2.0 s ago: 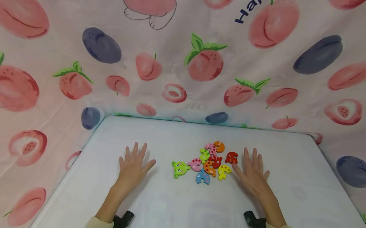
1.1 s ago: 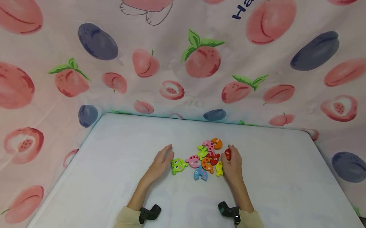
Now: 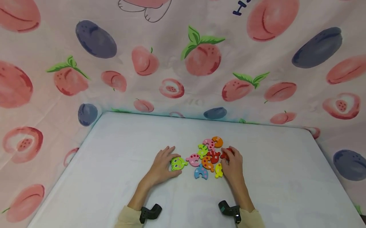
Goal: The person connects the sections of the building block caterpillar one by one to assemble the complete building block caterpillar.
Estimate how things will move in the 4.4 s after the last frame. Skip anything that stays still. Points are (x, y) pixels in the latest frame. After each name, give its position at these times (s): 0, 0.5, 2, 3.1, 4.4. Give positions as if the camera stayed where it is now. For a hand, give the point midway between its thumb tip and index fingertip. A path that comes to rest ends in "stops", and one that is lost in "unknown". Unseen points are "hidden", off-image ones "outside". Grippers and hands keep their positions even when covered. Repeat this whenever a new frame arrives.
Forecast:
green caterpillar head block: (178, 164) (177, 164) (177, 165) (177, 165) (156, 153)
red caterpillar body block: (228, 153) (229, 154) (235, 152) (218, 156) (199, 156)
left hand: (182, 164) (181, 164) (182, 165) (180, 163) (159, 154)
right hand: (223, 153) (228, 149) (233, 148) (215, 155) (196, 159)

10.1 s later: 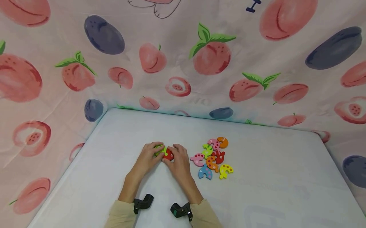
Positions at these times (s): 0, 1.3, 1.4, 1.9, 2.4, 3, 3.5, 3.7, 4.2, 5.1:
left hand: (165, 150) (166, 150) (166, 150) (166, 150) (166, 150) (168, 150) (169, 151) (171, 153) stops
right hand: (166, 153) (168, 153) (168, 153) (169, 155) (173, 160) (175, 165) (202, 158) (211, 158) stops

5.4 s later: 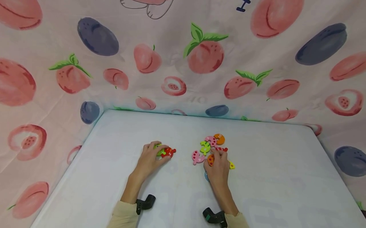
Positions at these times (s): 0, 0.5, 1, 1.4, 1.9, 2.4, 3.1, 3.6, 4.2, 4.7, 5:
green caterpillar head block: (160, 150) (160, 150) (160, 150) (160, 151) (160, 150) (160, 150) (160, 150) (160, 150) (160, 145) (157, 142) (155, 141)
orange dotted caterpillar body block: (212, 160) (211, 156) (209, 156) (208, 153) (210, 150) (214, 154) (218, 148) (208, 151) (204, 149) (184, 154) (170, 151)
right hand: (209, 154) (210, 153) (208, 154) (206, 152) (208, 149) (215, 150) (221, 147) (213, 146) (207, 149) (186, 151) (173, 147)

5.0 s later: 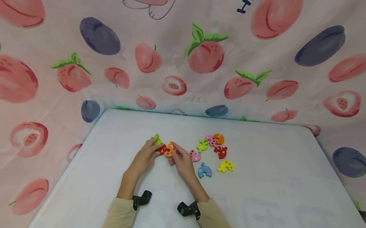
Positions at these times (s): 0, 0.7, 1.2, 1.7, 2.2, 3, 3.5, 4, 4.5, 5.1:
right hand: (173, 146) (171, 145) (170, 145) (168, 148) (168, 148) (168, 147) (168, 147) (172, 150) (191, 153) (192, 156)

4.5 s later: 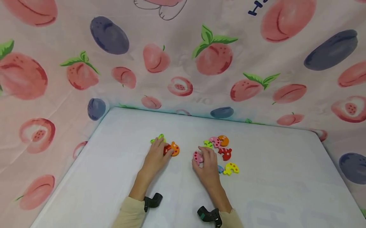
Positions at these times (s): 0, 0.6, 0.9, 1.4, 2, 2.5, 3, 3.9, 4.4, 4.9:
green caterpillar head block: (158, 141) (159, 140) (160, 140) (160, 140) (160, 140) (160, 140) (161, 139) (167, 135) stops

